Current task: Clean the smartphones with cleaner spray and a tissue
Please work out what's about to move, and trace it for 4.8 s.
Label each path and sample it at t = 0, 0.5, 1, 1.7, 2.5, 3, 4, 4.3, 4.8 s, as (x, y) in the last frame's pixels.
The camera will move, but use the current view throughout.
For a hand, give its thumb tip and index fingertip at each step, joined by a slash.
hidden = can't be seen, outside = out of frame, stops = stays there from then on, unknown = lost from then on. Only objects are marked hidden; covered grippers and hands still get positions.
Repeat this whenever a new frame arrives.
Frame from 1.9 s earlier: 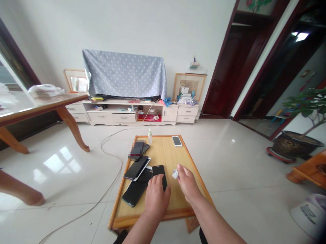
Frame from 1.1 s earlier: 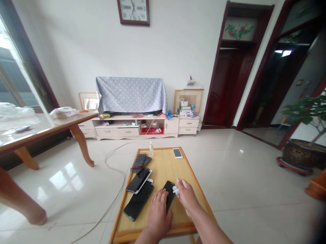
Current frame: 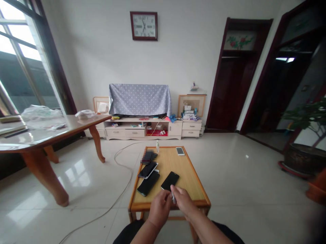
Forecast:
white tissue: (174, 198) (182, 181) (179, 178) (176, 173) (174, 170) (171, 173) (168, 174) (171, 174) (172, 178)
left hand: (171, 194)/(171, 197) (173, 187)/(173, 186) (171, 186)/(166, 176) (170, 184)/(165, 176) (168, 184)/(165, 176) (167, 185)/(164, 174) stops
right hand: (172, 185)/(171, 194) (182, 178)/(181, 186) unknown

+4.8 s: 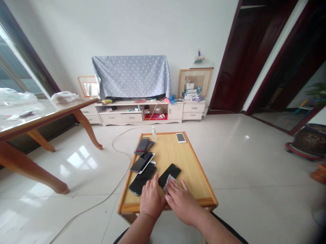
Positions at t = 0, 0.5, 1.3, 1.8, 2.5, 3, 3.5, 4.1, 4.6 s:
white tissue: (170, 181) (163, 182) (171, 173) (173, 179) (188, 179) (183, 178) (172, 171) (160, 180) (166, 174)
left hand: (163, 191)/(157, 174) (161, 192)/(156, 171) (165, 189)/(159, 175) (166, 190)/(160, 176) (166, 190)/(161, 178) (166, 190)/(161, 179) (166, 189)/(160, 177) (162, 189)/(157, 173) (163, 190)/(159, 176)
right hand: (169, 192)/(165, 183) (166, 193)/(160, 183) (172, 180)/(167, 173) (173, 188)/(168, 182) (190, 172)/(189, 172) (184, 179)/(182, 180) (171, 180)/(168, 174) (164, 181)/(159, 177) (167, 183)/(166, 174)

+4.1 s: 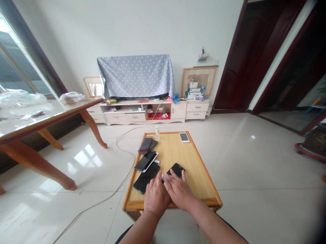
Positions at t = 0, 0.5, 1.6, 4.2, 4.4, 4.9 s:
black smartphone with silver battery: (175, 173) (175, 173) (172, 179) hidden hidden hidden
white tissue: (164, 179) (170, 173) (180, 168) hidden hidden hidden
left hand: (166, 188)/(161, 172) (166, 188)/(163, 175) (165, 188)/(167, 186) unknown
right hand: (167, 180)/(163, 175) (170, 182)/(169, 173) (181, 167)/(180, 167) unknown

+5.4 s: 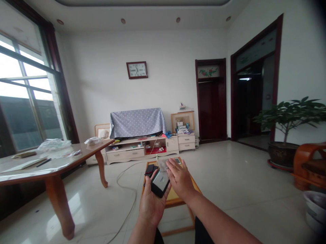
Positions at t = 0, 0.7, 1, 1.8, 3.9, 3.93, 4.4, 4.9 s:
white tissue: (164, 164) (168, 166) (161, 171) (157, 181) (179, 171) (178, 171) (172, 175) (166, 178)
right hand: (169, 170)/(166, 161) (170, 168)/(167, 167) (163, 180)/(158, 173) (165, 191)/(156, 182) (173, 170)/(174, 173) (173, 171)/(174, 174) unknown

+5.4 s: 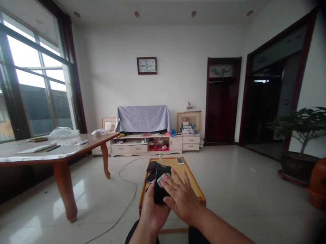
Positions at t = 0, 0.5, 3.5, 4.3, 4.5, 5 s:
black smartphone with silver battery: (162, 184) (160, 181) hidden (150, 205) (151, 205) (156, 206)
white tissue: (162, 180) (158, 183) (130, 234) (160, 194) (163, 190) (170, 187)
right hand: (164, 204)/(160, 185) (163, 202)/(157, 187) outside/(133, 233) (154, 229)/(155, 200) (160, 218)/(161, 191) (166, 214)/(166, 188)

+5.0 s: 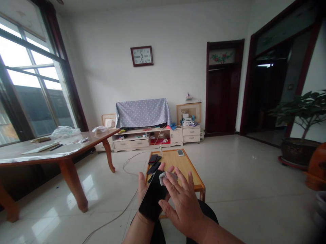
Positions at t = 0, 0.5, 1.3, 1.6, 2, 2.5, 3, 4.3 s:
black smartphone with silver battery: (153, 196) (153, 196) (170, 186) (176, 182) (180, 182) (180, 186) (177, 192) (163, 187)
white tissue: (165, 178) (167, 182) (165, 190) (172, 192) (172, 191) (170, 196) (174, 179) (161, 202)
left hand: (143, 174)/(164, 165) (142, 175)/(163, 166) (158, 170)/(177, 165) (166, 167)/(185, 164) (171, 165)/(190, 164) (170, 169)/(189, 168) (169, 170)/(187, 168) (152, 170)/(167, 163)
right hand: (161, 203)/(161, 178) (165, 205)/(164, 181) (167, 217)/(166, 191) (175, 218)/(172, 191) (177, 215)/(174, 188) (174, 220)/(171, 192) (175, 206)/(172, 184) (166, 240)/(161, 209)

